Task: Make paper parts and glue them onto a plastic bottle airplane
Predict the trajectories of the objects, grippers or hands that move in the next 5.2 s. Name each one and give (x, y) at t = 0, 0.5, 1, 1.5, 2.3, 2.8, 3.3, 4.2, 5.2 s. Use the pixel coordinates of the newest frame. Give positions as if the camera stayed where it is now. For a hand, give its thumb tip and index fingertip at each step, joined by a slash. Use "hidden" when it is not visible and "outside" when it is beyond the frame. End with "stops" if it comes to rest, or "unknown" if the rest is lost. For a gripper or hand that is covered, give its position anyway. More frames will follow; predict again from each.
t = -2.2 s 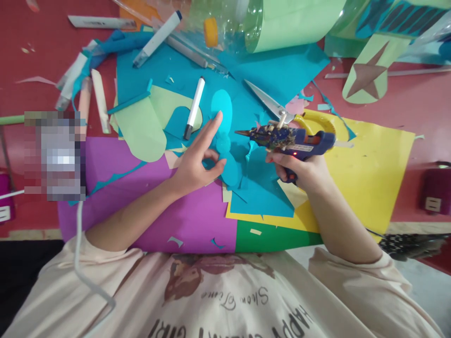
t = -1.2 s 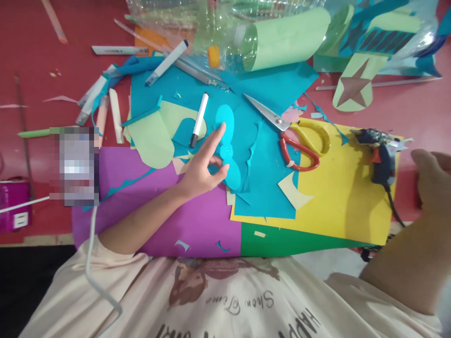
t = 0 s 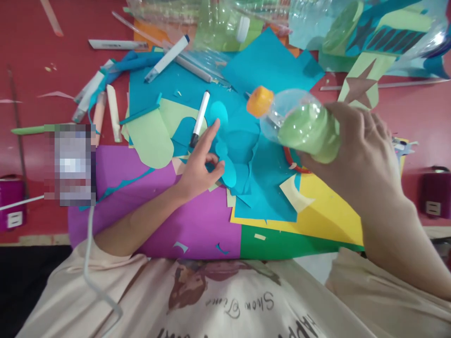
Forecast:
green-wrapped plastic bottle with orange cap: (310, 130) (294, 179) (292, 178) (290, 178) (289, 178) (287, 179) (282, 178) stops
blue paper propeller: (222, 148) (232, 159) (232, 160) (232, 163) (231, 165) (230, 164) (235, 141) stops
left hand: (225, 161)/(223, 122) (232, 174)/(236, 130) (233, 176)/(238, 134) (231, 177)/(241, 137) (232, 179)/(243, 139) (235, 180)/(244, 137) (219, 155)/(234, 143) (213, 151)/(231, 147) (209, 157)/(225, 140)
right hand: (296, 148)/(319, 109) (289, 191)/(293, 164) (289, 191)/(290, 165) (290, 189)/(288, 163) (288, 190)/(289, 166) (286, 192)/(287, 165) (273, 191)/(281, 162) (269, 193)/(281, 163) (270, 194)/(280, 163)

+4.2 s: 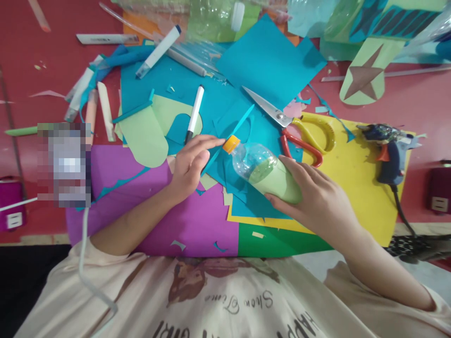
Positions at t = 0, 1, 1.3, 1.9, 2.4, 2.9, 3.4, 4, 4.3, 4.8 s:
left hand: (206, 149)/(226, 145) (202, 156)/(220, 137) (201, 157)/(218, 138) (201, 161)/(217, 139) (197, 157)/(225, 144) (203, 158)/(228, 145) (209, 156)/(230, 144) (214, 157)/(231, 144) (209, 157)/(231, 146) (202, 153)/(226, 143)

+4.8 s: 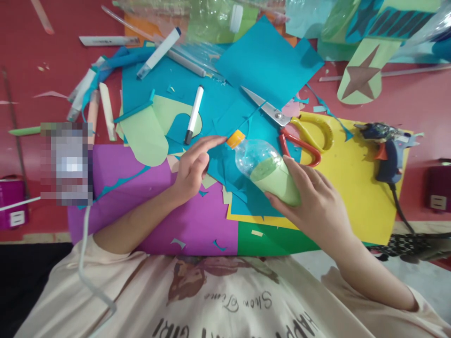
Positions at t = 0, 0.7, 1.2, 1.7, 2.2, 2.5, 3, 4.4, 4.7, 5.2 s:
green-wrapped plastic bottle with orange cap: (276, 177) (274, 178) (271, 180) (270, 183) (269, 185) (266, 190) (261, 195) (233, 124) (228, 127) (232, 126)
blue paper propeller: (233, 134) (231, 137) (227, 140) (224, 144) (222, 147) (215, 158) (205, 180) (240, 194) (243, 197) (236, 199)
left hand: (201, 152)/(225, 142) (207, 156)/(229, 144) (213, 159)/(234, 140) (218, 162)/(233, 138) (218, 160)/(234, 142) (190, 153)/(226, 128) (187, 163)/(237, 130) (219, 155)/(222, 137) (225, 163)/(227, 128) (233, 181)/(232, 126)
right hand: (267, 191)/(281, 158) (266, 192)/(279, 157) (263, 194)/(276, 159) (264, 196)/(275, 162) (264, 196)/(273, 163) (263, 202)/(268, 170) (257, 209)/(257, 180) (251, 132)/(222, 121) (243, 156)/(234, 127) (237, 169)/(239, 126)

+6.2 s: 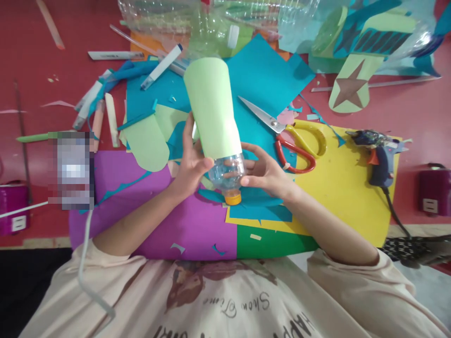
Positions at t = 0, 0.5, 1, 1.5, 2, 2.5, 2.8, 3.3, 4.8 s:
green-wrapped plastic bottle with orange cap: (216, 127) (214, 129) (215, 129) (224, 115) (227, 117) (227, 120) (226, 121) (226, 121) (205, 81)
blue paper propeller: (233, 203) (231, 208) (230, 208) (237, 196) (232, 192) (231, 192) (232, 192) (231, 191) (151, 126)
blue oval paper cutout with center fold: (178, 136) (178, 136) (178, 136) (178, 136) (178, 136) (178, 136) (178, 136) (178, 136) (207, 156)
left hand: (212, 165)/(198, 110) (203, 149)/(212, 122) (211, 149)/(209, 121) (219, 166)/(202, 119) (220, 167)/(203, 123) (220, 164)/(211, 125) (220, 163)/(211, 126) (189, 133)/(189, 123) (210, 159)/(211, 161)
right hand: (242, 183)/(232, 147) (238, 186)/(228, 157) (239, 187)/(230, 154) (245, 174)/(240, 154) (241, 171)/(240, 135) (240, 170)/(238, 137) (241, 169)/(241, 143) (243, 167)/(246, 146) (264, 143)/(260, 134)

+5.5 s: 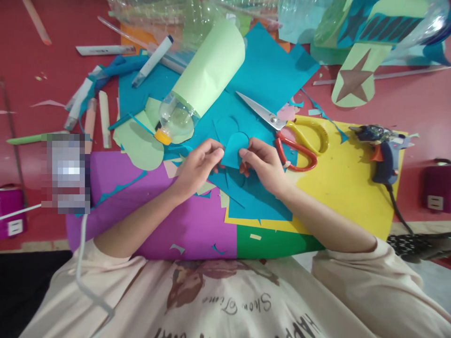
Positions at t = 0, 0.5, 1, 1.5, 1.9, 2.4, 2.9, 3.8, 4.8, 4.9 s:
blue oval paper cutout with center fold: (235, 150) (235, 152) (234, 152) (235, 152) (234, 158) (233, 165) (237, 168) (236, 164) (226, 171) (226, 171)
left hand: (228, 149)/(222, 157) (221, 154)/(219, 144) (231, 168)/(223, 143) (231, 167)/(223, 168) (231, 167)/(229, 163) (229, 171)/(240, 172) unknown
right hand: (235, 149)/(246, 160) (238, 151)/(248, 159) (229, 157)/(246, 160) (240, 149)/(247, 157) (239, 152)/(241, 162) (238, 151)/(242, 163) (235, 157)/(247, 170) (239, 151)/(248, 163) (228, 174)/(225, 167) (228, 174)/(227, 170)

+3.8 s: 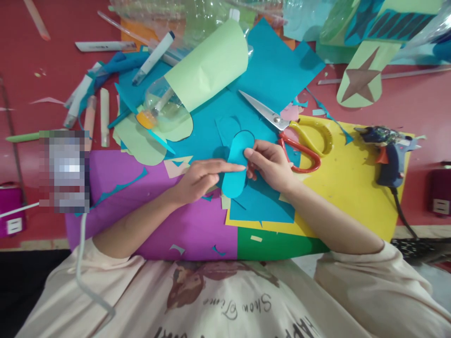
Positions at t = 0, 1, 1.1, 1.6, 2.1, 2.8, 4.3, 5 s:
blue oval paper cutout with center fold: (237, 165) (228, 172) (228, 172) (226, 173) (236, 165) (233, 165) (232, 167) (230, 163)
left hand: (223, 174)/(243, 170) (226, 162)/(226, 152) (227, 163)/(227, 154) (224, 157)/(222, 155) (232, 168)/(222, 157) (227, 158)/(218, 171) (229, 164)/(211, 178) (227, 160)/(211, 175)
right hand: (241, 152)/(250, 164) (229, 175)/(227, 167) (229, 175)/(228, 171) (229, 175)/(231, 171) (233, 163)/(241, 158) (226, 168)/(244, 171) (225, 172)/(245, 175) (232, 165)/(241, 169)

